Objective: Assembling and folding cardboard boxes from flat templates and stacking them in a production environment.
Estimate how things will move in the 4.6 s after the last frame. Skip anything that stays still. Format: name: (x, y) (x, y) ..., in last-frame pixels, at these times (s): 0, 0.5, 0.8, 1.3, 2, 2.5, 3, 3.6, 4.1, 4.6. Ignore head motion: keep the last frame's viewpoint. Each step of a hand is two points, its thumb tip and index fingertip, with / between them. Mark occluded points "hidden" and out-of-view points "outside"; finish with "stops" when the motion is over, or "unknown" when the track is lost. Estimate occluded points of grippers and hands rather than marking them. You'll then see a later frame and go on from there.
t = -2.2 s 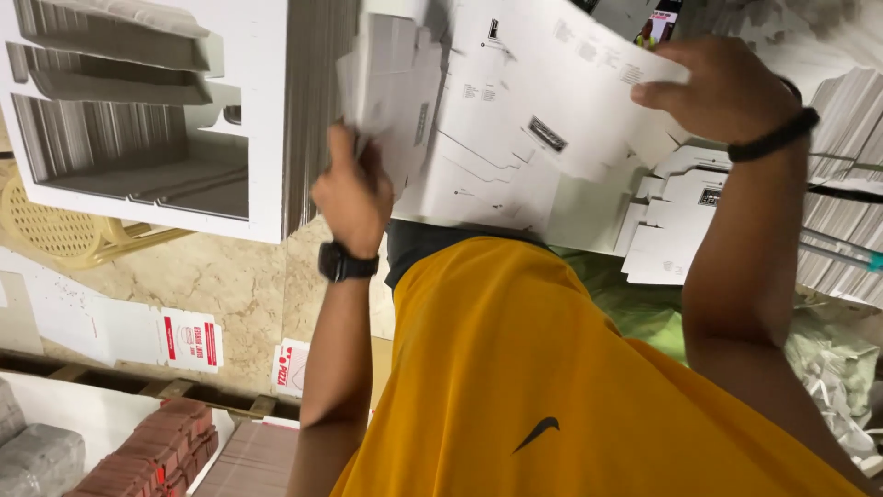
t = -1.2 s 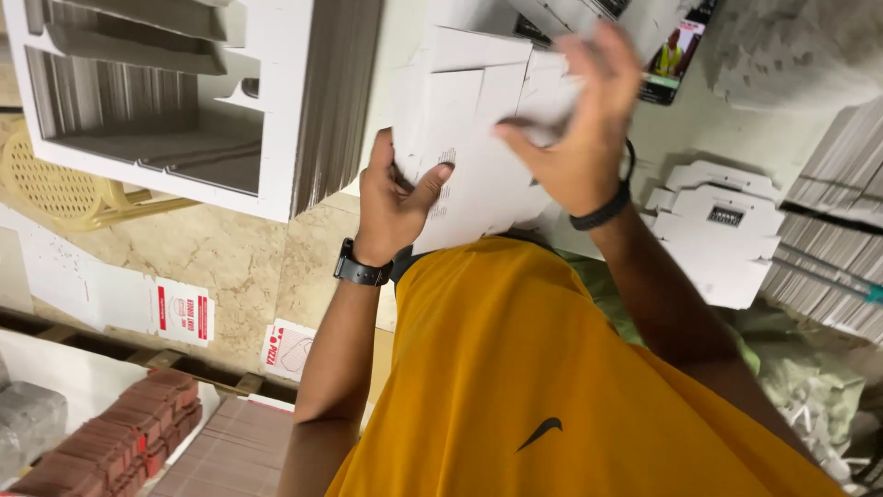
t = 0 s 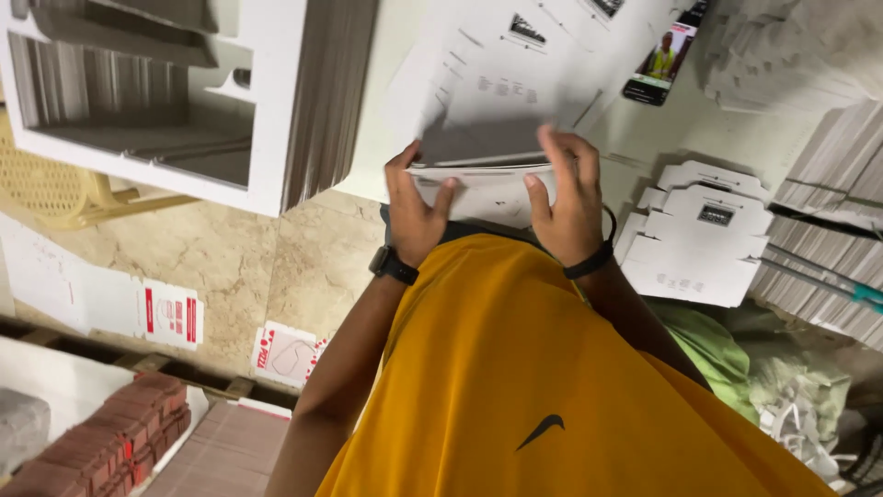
bundle of white box blanks: (483, 182) (552, 175) (541, 168) (550, 174) (567, 172) (594, 152) (579, 166) (722, 169) (722, 252) (721, 250)
white die-cut cardboard sheet frame: (517, 69) (517, 69) (517, 69) (517, 69) (517, 69) (517, 69) (517, 69) (517, 69) (517, 69) (520, 104)
left hand: (452, 178)/(422, 145) (447, 173)/(423, 142) (456, 182)/(424, 146) (402, 173)/(438, 166) (447, 145)/(441, 144) (461, 202)/(467, 163) (452, 184)/(441, 183) (528, 161)/(513, 125) (466, 203)/(490, 149) (473, 192)/(488, 145)
right hand: (529, 174)/(540, 135) (545, 162)/(549, 136) (553, 180)/(549, 168) (552, 182)/(554, 181) (565, 231)/(561, 244) (549, 174)/(574, 159) (547, 179)/(556, 165) (619, 223)/(624, 207) (697, 282)/(682, 276) (623, 244)/(624, 257)

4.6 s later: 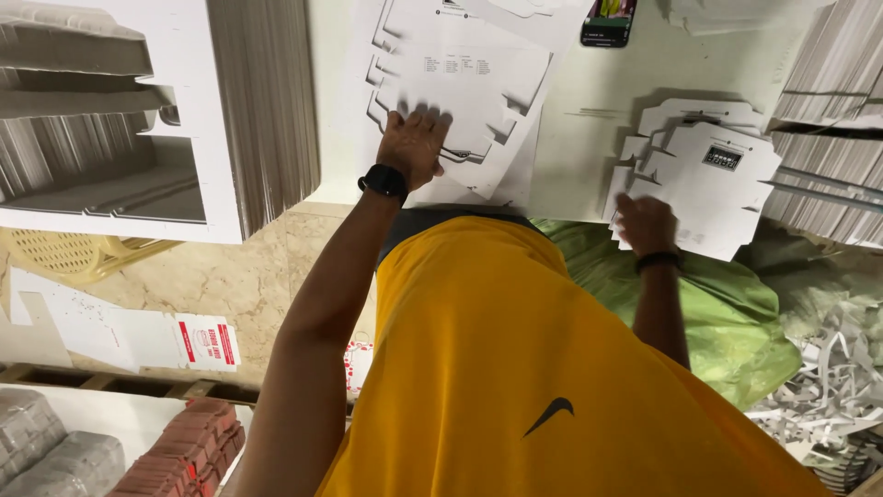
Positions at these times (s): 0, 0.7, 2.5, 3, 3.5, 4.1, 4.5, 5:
bundle of white box blanks: (706, 186) (683, 194) stops
white die-cut cardboard sheet frame: (458, 76) (468, 53) hidden (278, 135) (422, 35) (431, 92) (435, 89) (423, 78)
left hand: (442, 174)/(449, 124) (444, 166)/(444, 150) (377, 98)/(362, 121) (337, 206)/(337, 186) (389, 151)/(387, 134) (392, 155)/(385, 161) (404, 162)/(397, 161) (395, 172)/(390, 147)
right hand: (614, 198)/(618, 211) outside/(564, 9) unknown

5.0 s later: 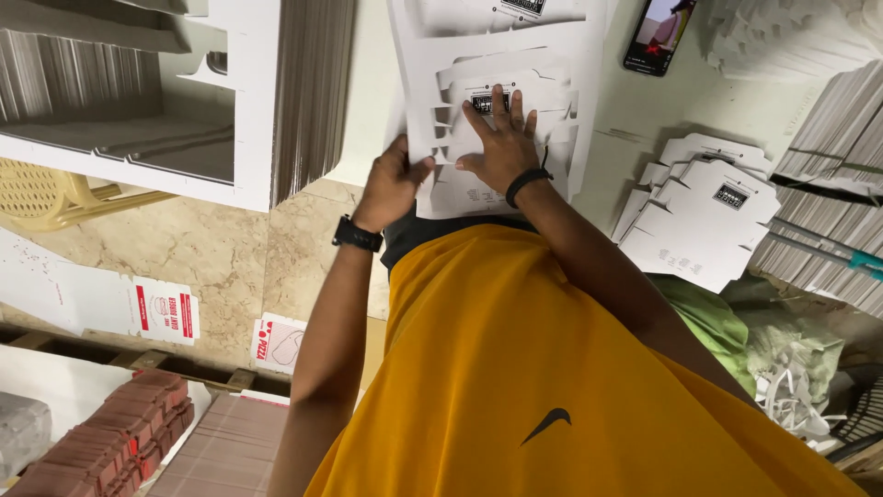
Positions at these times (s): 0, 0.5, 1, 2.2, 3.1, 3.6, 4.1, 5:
white die-cut cardboard sheet frame: (499, 62) (495, 71) (502, 66) (506, 65) (517, 55) (513, 37) (515, 44) (525, 4)
left hand: (435, 156)/(432, 130) (429, 194)/(416, 193) (463, 203)/(448, 204) (538, 182)/(538, 111) (457, 73)/(442, 41) (457, 15)/outside (453, 46)/(429, 16) (444, 16)/outside
right hand: (459, 163)/(468, 105) (454, 164)/(468, 99) (452, 161)/(468, 95) (576, 176)/(590, 189) (588, 177)/(579, 176) (572, 183)/(559, 177) (577, 180)/(565, 175) (566, 190)/(565, 166)

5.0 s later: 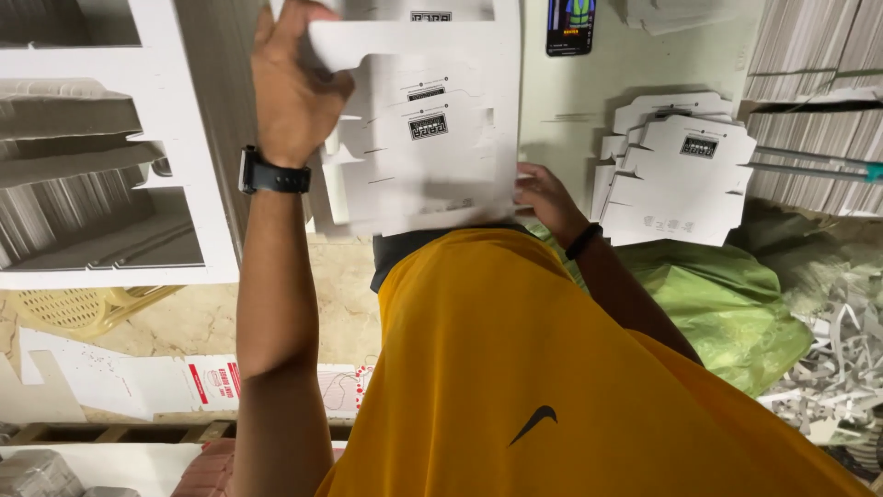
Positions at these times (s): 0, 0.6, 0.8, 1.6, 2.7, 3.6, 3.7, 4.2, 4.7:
white die-cut cardboard sheet frame: (414, 44) (380, 120) (334, 83) (13, 76) (96, 46) (76, 58) stops
bundle of white box blanks: (435, 159) (435, 159) (435, 159) (435, 159) (435, 159) (422, 156) (431, 159) (433, 159) (408, 166)
left hand: (336, 81)/(338, 28) (286, 178)/(313, 108) (196, 160)/(141, 69) outside outside (179, 285)/(165, 264) (307, 280)/(311, 268) (408, 217)/(413, 213) (367, 230)/(359, 230)
right hand: (520, 191)/(517, 168) (439, 88)/(458, 10) (431, 101)/(454, 32) (43, 120)/(25, 52) (101, 86)/(151, 31) (439, 132)/(453, 102) (429, 136)/(438, 87) (407, 149)/(421, 80) (457, 64)/(450, 30)

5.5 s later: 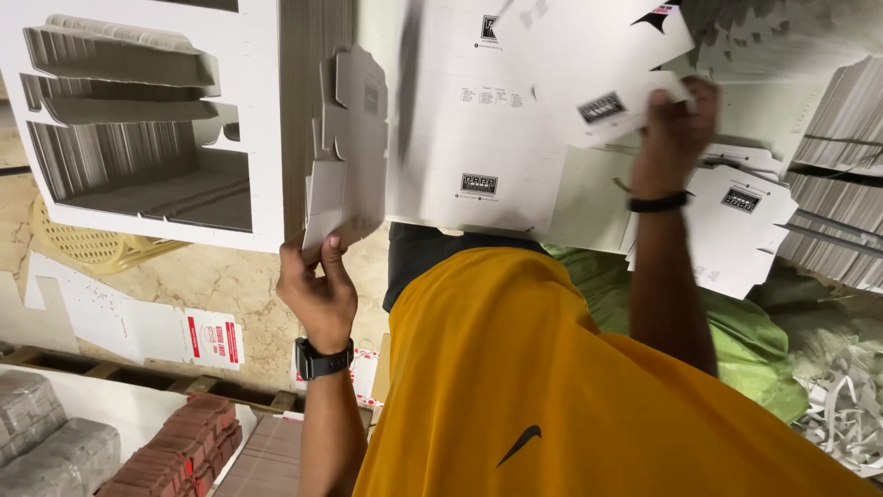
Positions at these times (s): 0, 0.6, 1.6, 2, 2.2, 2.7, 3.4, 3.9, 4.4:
bundle of white box blanks: (348, 152) (502, 222) (493, 167) (496, 164) (497, 163) (488, 167) (490, 132) (623, 175) (712, 241)
left hand: (324, 238)/(317, 241) (392, 241)/(403, 239) (435, 195)/(421, 173) (431, 191)/(423, 180) (433, 189)/(427, 183) (429, 187)/(422, 181) (434, 186)/(426, 180) (537, 220)/(526, 163) (441, 191)/(434, 163)
right hand: (653, 91)/(679, 83) (560, 174)/(555, 178) (534, 171)/(550, 134) (531, 167)/(528, 142) (540, 168)/(539, 148) (537, 166)/(538, 150) (559, 163)/(618, 132) (619, 222)/(630, 204) (691, 266)/(682, 283)

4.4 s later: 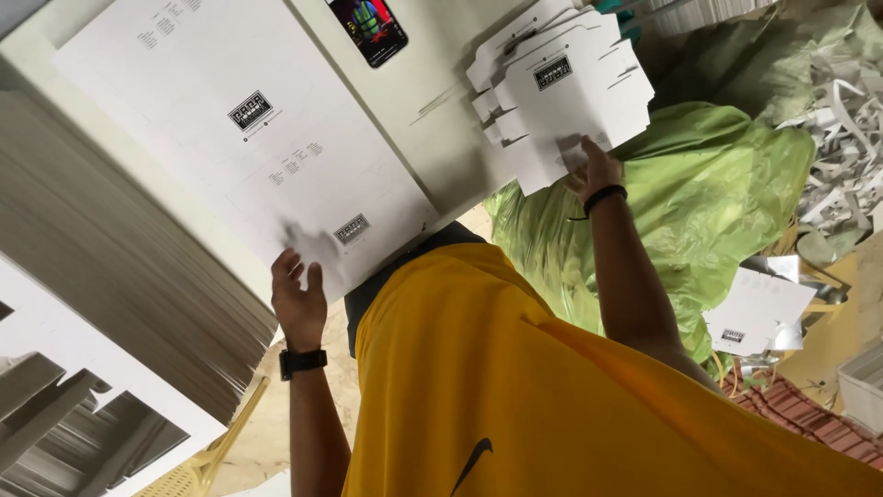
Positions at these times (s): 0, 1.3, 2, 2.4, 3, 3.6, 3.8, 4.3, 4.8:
bundle of white box blanks: (573, 104) (537, 69) stops
large white printed cardboard sheet: (269, 138) (284, 168) (283, 171) (279, 176) (274, 181) (269, 174) (267, 174) (269, 176) (277, 179)
left hand: (317, 267)/(293, 252) (331, 305)/(302, 298) (317, 305)/(305, 293) (312, 309)/(303, 298) (305, 310)/(292, 299) (303, 306)/(305, 298) (301, 308)/(302, 298) (296, 304)/(294, 297) (302, 298)/(296, 291)
right hand: (580, 135)/(594, 149) (427, 220)/(433, 191) (416, 241)/(432, 188) stops

